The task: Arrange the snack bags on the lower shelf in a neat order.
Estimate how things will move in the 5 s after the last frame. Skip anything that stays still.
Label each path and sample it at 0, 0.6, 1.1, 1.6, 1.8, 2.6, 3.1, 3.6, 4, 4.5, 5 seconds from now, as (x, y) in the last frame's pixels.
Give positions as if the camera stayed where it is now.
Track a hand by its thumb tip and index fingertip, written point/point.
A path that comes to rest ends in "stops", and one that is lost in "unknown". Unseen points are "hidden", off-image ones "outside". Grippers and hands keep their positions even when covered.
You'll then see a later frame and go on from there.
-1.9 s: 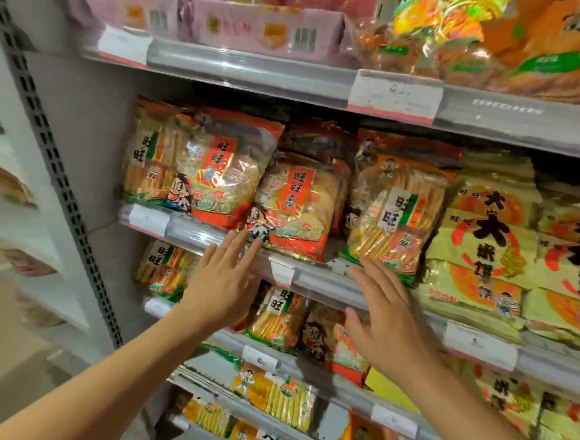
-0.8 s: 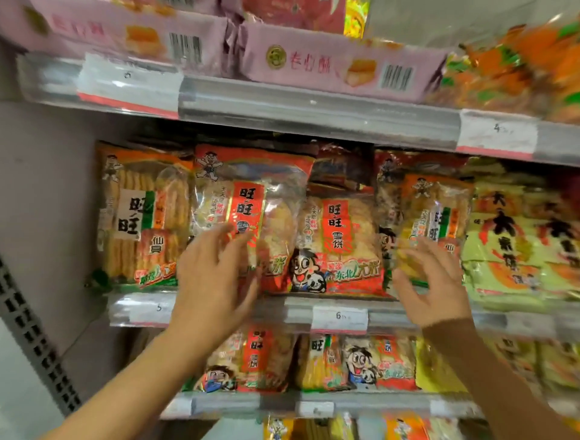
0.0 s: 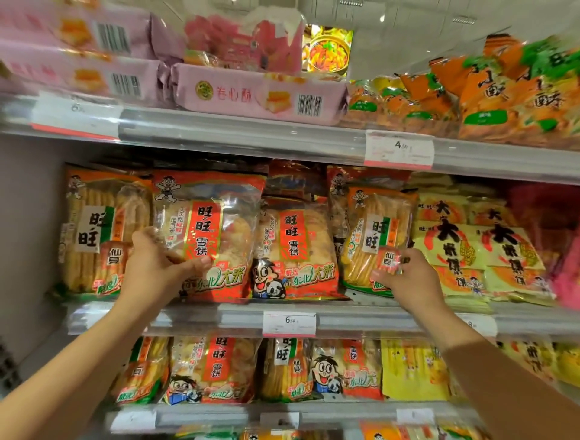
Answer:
red snow cracker bag: (205, 236) (160, 221) (92, 241) (98, 242) (141, 244) (404, 234) (365, 243) (369, 249) stops
small senbei bag with green trim: (376, 240) (366, 227) (210, 229) (215, 231) (211, 232) (191, 238) stops
left hand: (212, 259)/(165, 240) (155, 242)/(99, 206) (59, 282)/outside (65, 283)/(16, 234) (109, 286)/(63, 232) (335, 282)/(336, 252) (309, 286)/(314, 260) (302, 290)/(302, 263) (233, 346)/(261, 304) outside/(192, 400) (207, 380)/(183, 347)
right hand: (369, 270)/(393, 253) (366, 263)/(388, 239) (208, 259)/(222, 242) (207, 269)/(218, 248) (191, 269)/(200, 251) (431, 257)/(437, 235) (389, 261)/(405, 240) (380, 283)/(387, 257) (325, 341)/(320, 306) (315, 356)/(330, 315) (291, 375)/(303, 376)

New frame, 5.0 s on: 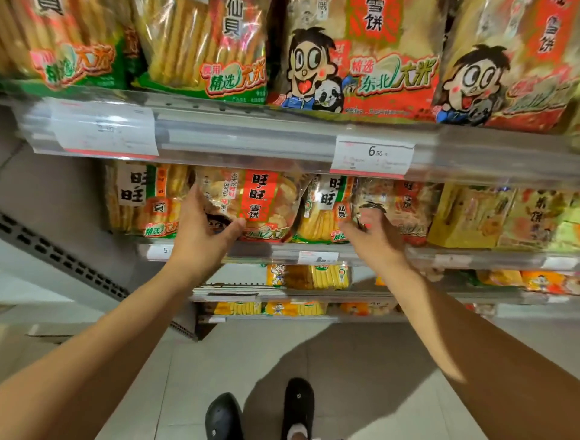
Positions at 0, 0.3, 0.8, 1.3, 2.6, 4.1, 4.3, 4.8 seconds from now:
red snow cracker bag: (249, 201) (246, 206) (250, 204) (219, 261) (279, 278) (314, 204) stops
small senbei bag with green trim: (326, 209) (326, 210) (329, 210) (303, 202) (215, 205) stops
left hand: (245, 220)/(209, 184) (245, 216)/(217, 195) (243, 207)/(217, 189) (190, 303)/(166, 283) (256, 313)/(236, 301) (304, 264)/(291, 216) (333, 284)/(339, 274) (554, 377)/(544, 381)
right hand: (338, 220)/(350, 221) (328, 214)/(353, 221) (331, 225)/(346, 221) (297, 226)/(308, 220) (328, 301)/(319, 298) (395, 271)/(394, 253) (467, 352)/(468, 339) outside

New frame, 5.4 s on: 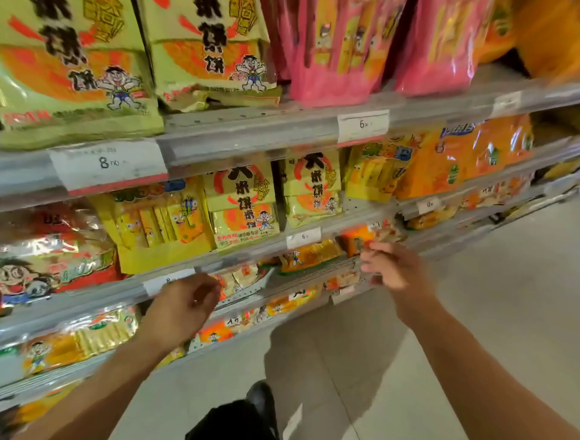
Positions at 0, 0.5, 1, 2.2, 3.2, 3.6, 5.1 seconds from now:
bright yellow rice roll bag: (156, 225) (156, 225) (161, 230) (144, 250) outside outside (194, 298)
pale green rice cracker bag: (313, 186) (313, 186) (313, 191) (319, 200) (169, 225) (167, 225) (163, 225)
left hand: (216, 291)/(222, 296) (212, 236)/(210, 225) (193, 237)/(132, 242) (153, 282)/(133, 280) (13, 381)/outside (17, 354)/outside (169, 335)/(160, 320)
right hand: (362, 259)/(367, 248) (319, 198)/(317, 189) (312, 193)/(337, 175) (327, 211)/(328, 205) (171, 220)/(206, 214) (175, 223)/(202, 214) (206, 333)/(215, 300)

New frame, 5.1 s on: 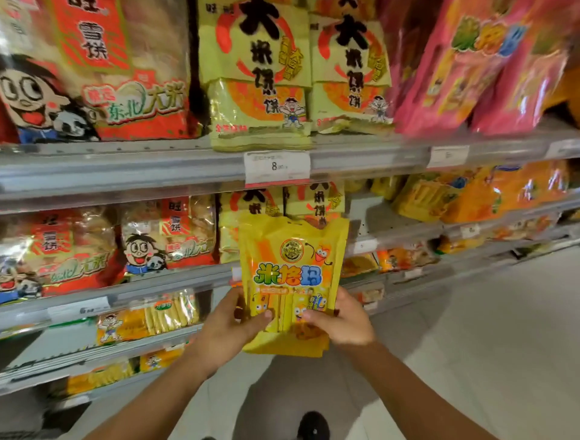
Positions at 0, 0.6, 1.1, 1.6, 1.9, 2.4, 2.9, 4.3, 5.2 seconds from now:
bright yellow rice roll bag: (290, 283) (402, 251) (385, 203) (374, 204) (371, 202) (377, 195) stops
large orange-red snow cracker pack: (268, 287) (268, 287) (268, 287) (268, 287) (268, 287) (268, 287) (268, 287) (266, 269) (274, 301)
left hand: (273, 310)/(260, 299) (405, 275)/(384, 274) (382, 215)/(367, 211) (375, 203)/(370, 198) (377, 203)/(359, 192) (339, 276)/(325, 262) (259, 300)/(253, 255) (248, 292)/(223, 289) (264, 325)/(251, 325)
right hand: (299, 314)/(304, 288) (426, 276)/(423, 256) (402, 208)/(411, 196) (388, 202)/(398, 196) (388, 202)/(389, 197) (408, 246)/(402, 231) (345, 275)/(343, 234) (297, 281)/(299, 280) (303, 308)/(303, 309)

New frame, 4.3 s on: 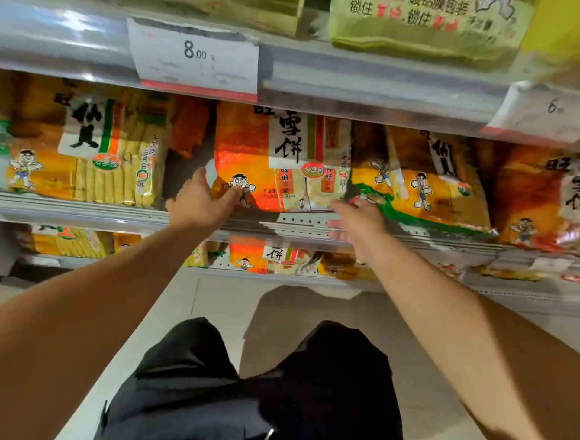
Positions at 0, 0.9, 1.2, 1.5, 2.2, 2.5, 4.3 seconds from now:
large orange-red snow cracker pack: (283, 159) (259, 192) (281, 259) outside hidden hidden outside
left hand: (240, 185)/(206, 171) (222, 234)/(192, 222) (209, 316)/(205, 282) outside/(309, 374) unknown
right hand: (330, 199)/(336, 200) (319, 229)/(321, 237) (381, 368)/(398, 338) outside unknown

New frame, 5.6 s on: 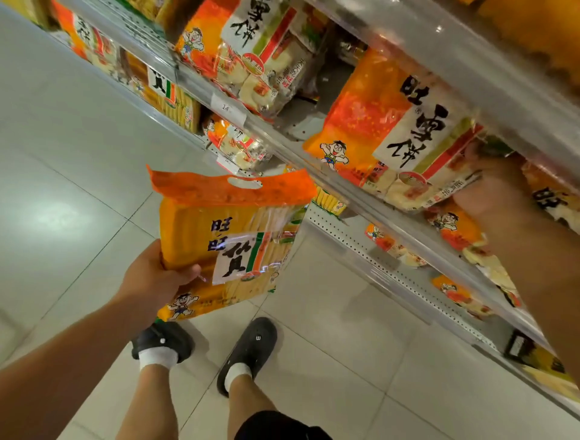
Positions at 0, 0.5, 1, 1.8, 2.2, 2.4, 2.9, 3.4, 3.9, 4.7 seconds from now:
large orange-red snow cracker pack: hidden (391, 133) (380, 139) (380, 139) hidden hidden hidden hidden hidden hidden
large yellow senbei pack: (231, 247) (247, 242) (239, 242) outside outside outside outside outside outside outside
left hand: (203, 266)/(185, 247) (212, 262)/(198, 240) (195, 265)/(187, 240) outside outside outside outside outside outside outside

